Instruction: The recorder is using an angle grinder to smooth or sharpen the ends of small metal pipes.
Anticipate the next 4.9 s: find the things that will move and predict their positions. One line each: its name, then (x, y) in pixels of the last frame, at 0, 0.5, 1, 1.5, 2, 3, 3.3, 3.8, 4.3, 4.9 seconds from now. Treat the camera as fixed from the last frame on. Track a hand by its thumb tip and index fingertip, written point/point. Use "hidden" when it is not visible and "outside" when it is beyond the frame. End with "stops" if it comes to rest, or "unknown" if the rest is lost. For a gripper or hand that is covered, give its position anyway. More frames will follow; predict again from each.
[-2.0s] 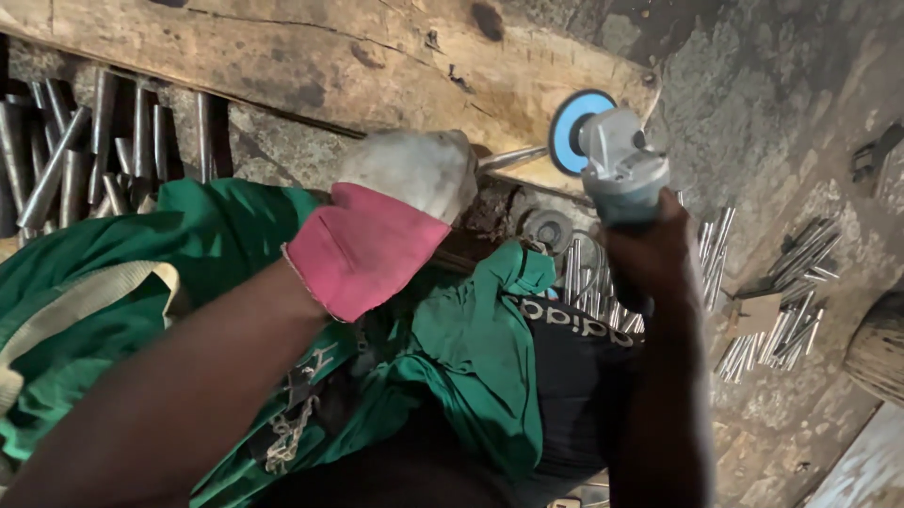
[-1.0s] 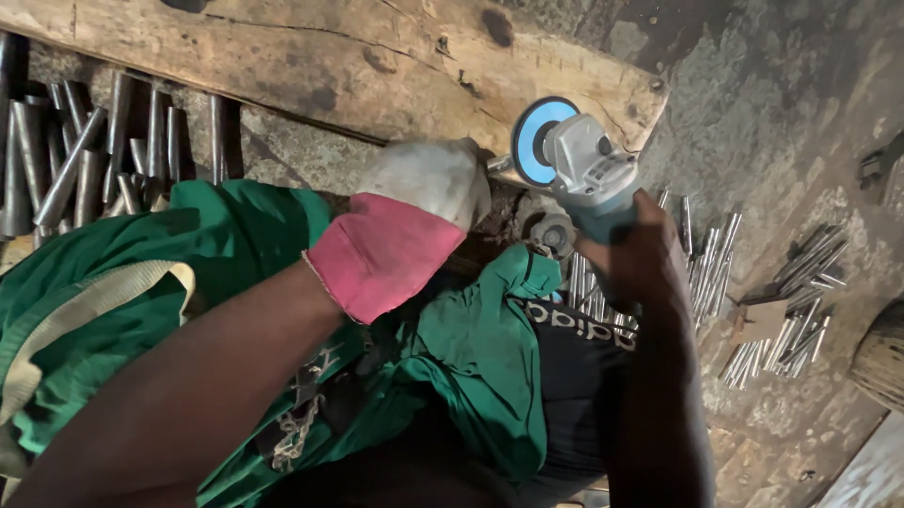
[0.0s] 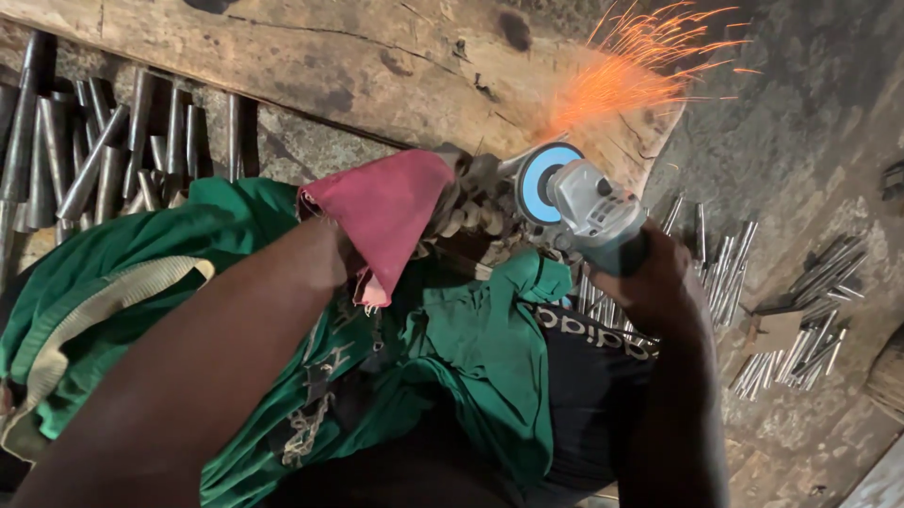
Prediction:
angle grinder with blue disc: (602, 223) (631, 206) (627, 163) (612, 187) (608, 211) (588, 183) (589, 186) (603, 205) (597, 208) (642, 200)
small tapered metal pipe: (514, 162) (527, 160) (525, 163) (512, 164) (508, 161) (504, 166) (501, 164) (509, 148) (535, 128) (480, 139)
left hand: (421, 218)/(421, 212) (406, 253)/(403, 246) (408, 254)/(412, 242) (435, 231)/(446, 213) (450, 236)/(471, 194) (439, 212)/(460, 182) (476, 186)/(478, 175) (429, 208)/(414, 211) (483, 173)/(475, 170) (527, 173)/(529, 164)
right hand: (592, 273)/(622, 229) (611, 256)/(634, 221) (600, 213)/(634, 177) (593, 241)/(621, 201) (594, 262)/(626, 229) (567, 240)/(605, 198) (570, 245)/(604, 194) (588, 256)/(615, 217) (588, 262)/(623, 217) (610, 245)/(653, 214)

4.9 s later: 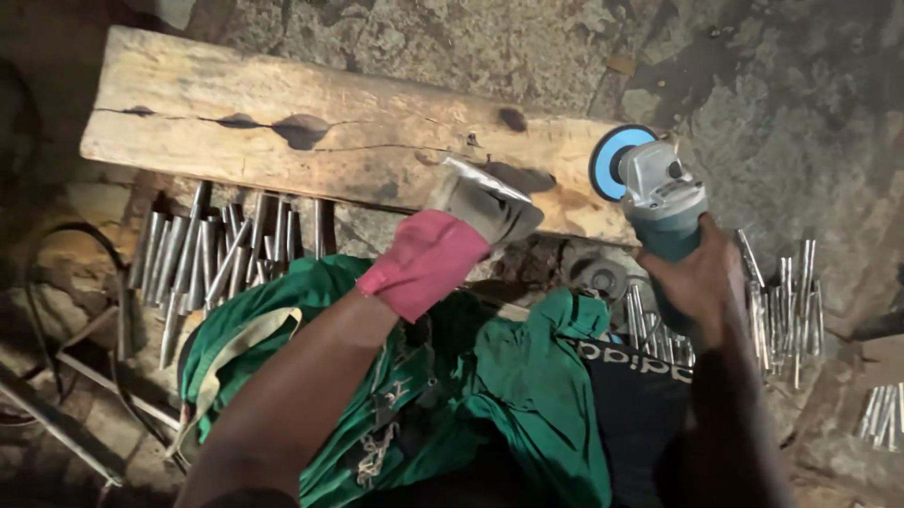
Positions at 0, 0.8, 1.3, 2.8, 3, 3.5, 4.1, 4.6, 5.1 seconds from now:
angle grinder with blue disc: (661, 209) (663, 209) (663, 214) (648, 214) (649, 215) (658, 209) (639, 188) (629, 179) (638, 208)
small tapered metal pipe: (486, 181) (488, 175) (543, 177) (551, 173) (550, 172) (543, 175) (546, 179) (547, 180) (536, 177)
left hand: (527, 199)/(532, 193) (443, 203)/(438, 182) (502, 206)/(507, 194) (501, 219)/(501, 217) (518, 208)/(517, 203) (504, 181)/(506, 175) (505, 190)/(499, 184) stops
right hand: (639, 255)/(677, 220) (655, 261)/(691, 223) (651, 266)/(678, 230) (639, 263)/(662, 216) (641, 264)/(667, 223) (652, 262)/(673, 235) (623, 239)/(655, 202) (616, 231)/(654, 192) (627, 254)/(660, 213)

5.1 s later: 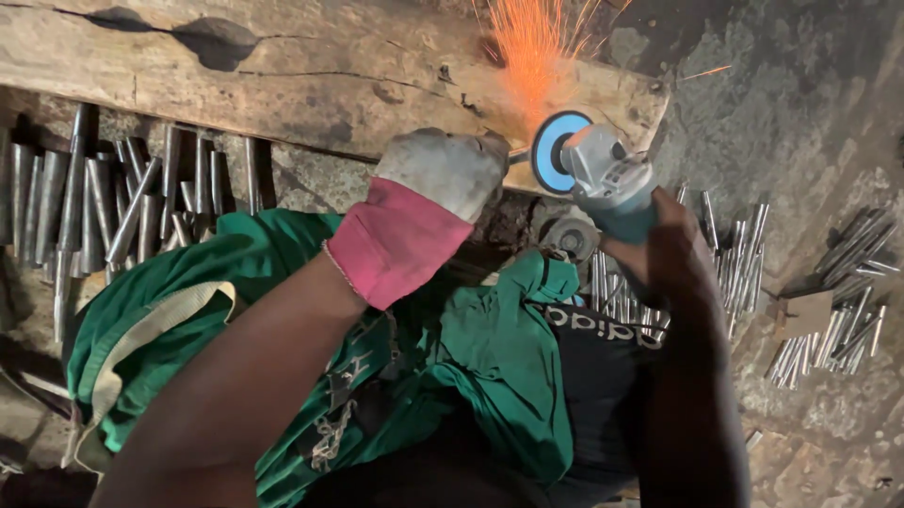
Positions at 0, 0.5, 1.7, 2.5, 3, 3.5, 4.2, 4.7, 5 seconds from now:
angle grinder with blue disc: (616, 190) (611, 196) (604, 157) (600, 182) (600, 185) (678, 168) (674, 163) (624, 173) (609, 184)
small tapered metal pipe: (517, 157) (513, 145) (529, 163) (499, 158) (525, 123) (431, 133) (429, 125) (525, 160) (516, 152)
left hand: (479, 171)/(476, 160) (450, 190)/(446, 192) (471, 178)/(464, 170) (452, 197)/(447, 196) (488, 174)/(487, 186) (502, 178)/(501, 160) (389, 107)/(379, 122) (500, 172)/(492, 147) (473, 147)/(470, 150)
right hand: (600, 241)/(638, 198) (601, 250)/(633, 204) (587, 215)/(617, 174) (591, 239)/(618, 187) (596, 239)/(620, 187) (633, 207)/(685, 169) (633, 212)/(686, 177) (611, 237)/(649, 186) (604, 242)/(633, 195)

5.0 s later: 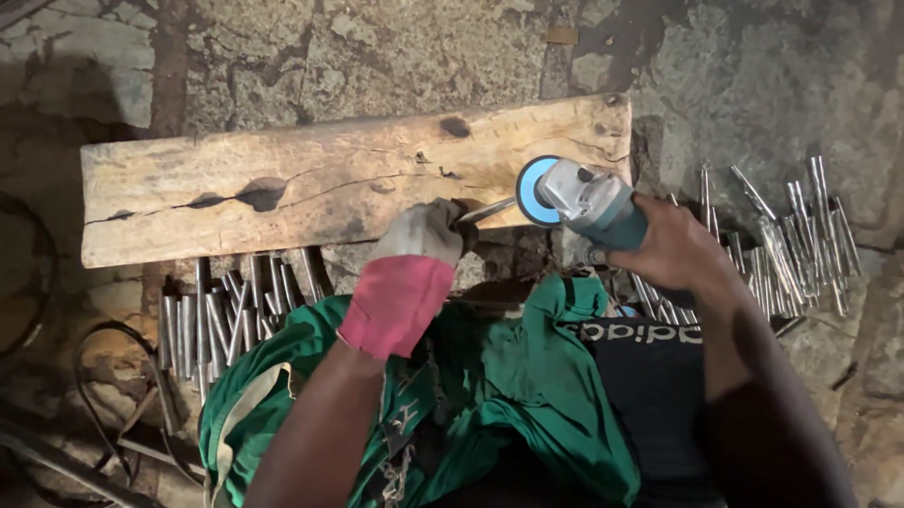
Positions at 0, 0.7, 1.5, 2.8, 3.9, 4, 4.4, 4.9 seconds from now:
angle grinder with blue disc: (599, 207) (606, 206) (693, 145) (765, 142) (784, 163) (773, 164) (787, 179) (780, 164)
small tapered metal pipe: (484, 212) (490, 182) (413, 223) (382, 471) (400, 315) (416, 301) (436, 178) (428, 212)
left hand: (447, 220)/(450, 223) (469, 217)/(479, 220) (479, 269)/(490, 250) outside/(484, 450) (450, 289)/(469, 257) (473, 277)/(470, 239) (462, 163)/(475, 150) (391, 225)/(408, 211)
right hand: (611, 259)/(631, 209) (616, 256)/(643, 200) (654, 196)/(691, 158) (781, 128)/(755, 120) (796, 152)/(771, 138) (784, 156)/(766, 140) (794, 175)/(766, 161) (766, 169)/(751, 152)

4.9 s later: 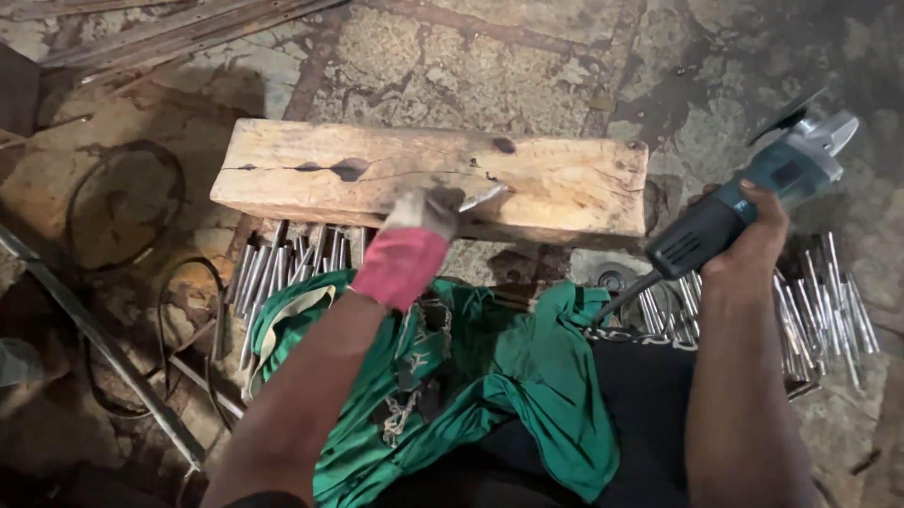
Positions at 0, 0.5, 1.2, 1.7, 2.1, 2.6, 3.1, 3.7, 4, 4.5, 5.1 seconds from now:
angle grinder with blue disc: (760, 188) (741, 137) (620, 216) (615, 221) (611, 223) (630, 222) (608, 230) (605, 240) (606, 237) (616, 232) (596, 228)
small tapered metal pipe: (479, 199) (501, 192) (497, 180) (482, 171) (484, 171) (478, 179) (487, 198) (489, 195) (491, 196) (484, 191) (498, 204)
left hand: (448, 200)/(462, 197) (468, 221)/(468, 220) (480, 216)/(483, 221) (464, 218)/(469, 213) (456, 218)/(457, 212) (453, 196)/(454, 191) (459, 216)/(458, 203) (460, 216)/(461, 214) (467, 217)/(465, 220) (453, 223)/(460, 203) (474, 217)/(472, 222)
right hand: (747, 187)/(739, 181) (699, 179)/(739, 144) (616, 260)/(635, 233) (616, 264)/(628, 240) (610, 268)/(627, 244) (623, 263)/(639, 242) (612, 273)/(627, 249) (609, 281)/(627, 255) (608, 278)/(625, 255) (615, 274)/(628, 251) (594, 268)/(620, 230)

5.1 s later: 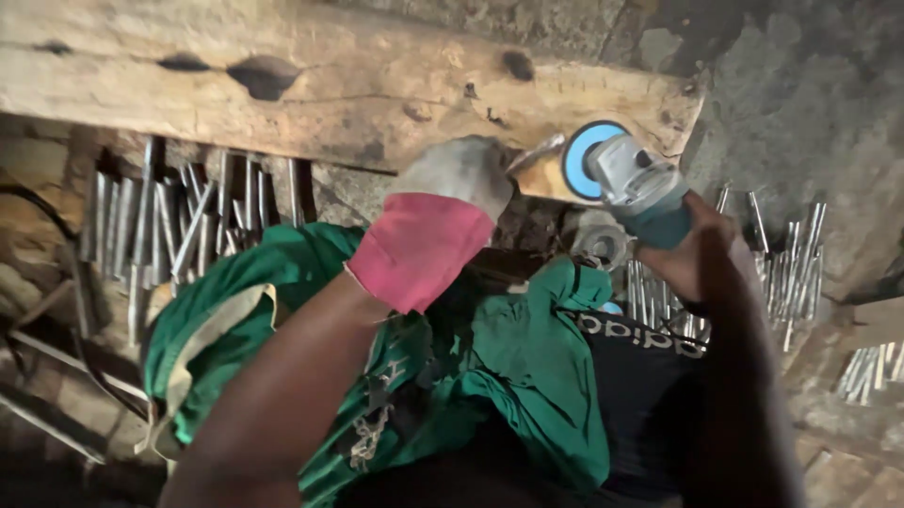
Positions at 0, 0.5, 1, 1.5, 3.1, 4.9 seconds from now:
angle grinder with blue disc: (644, 193) (729, 162) (718, 166) (689, 164) (701, 156) (800, 187)
small tapered metal pipe: (533, 154) (500, 148) (464, 140) (485, 172) (461, 167) (878, 476)
left hand: (498, 170)/(492, 172) (542, 245)/(575, 219) (500, 148)/(488, 113) (435, 200)/(417, 198) (483, 148)/(510, 124) outside
right hand: (635, 249)/(671, 199) (673, 205)/(727, 171) (667, 205)/(713, 181) (650, 213)/(707, 180) (655, 195)/(709, 172) (793, 191)/(780, 171)

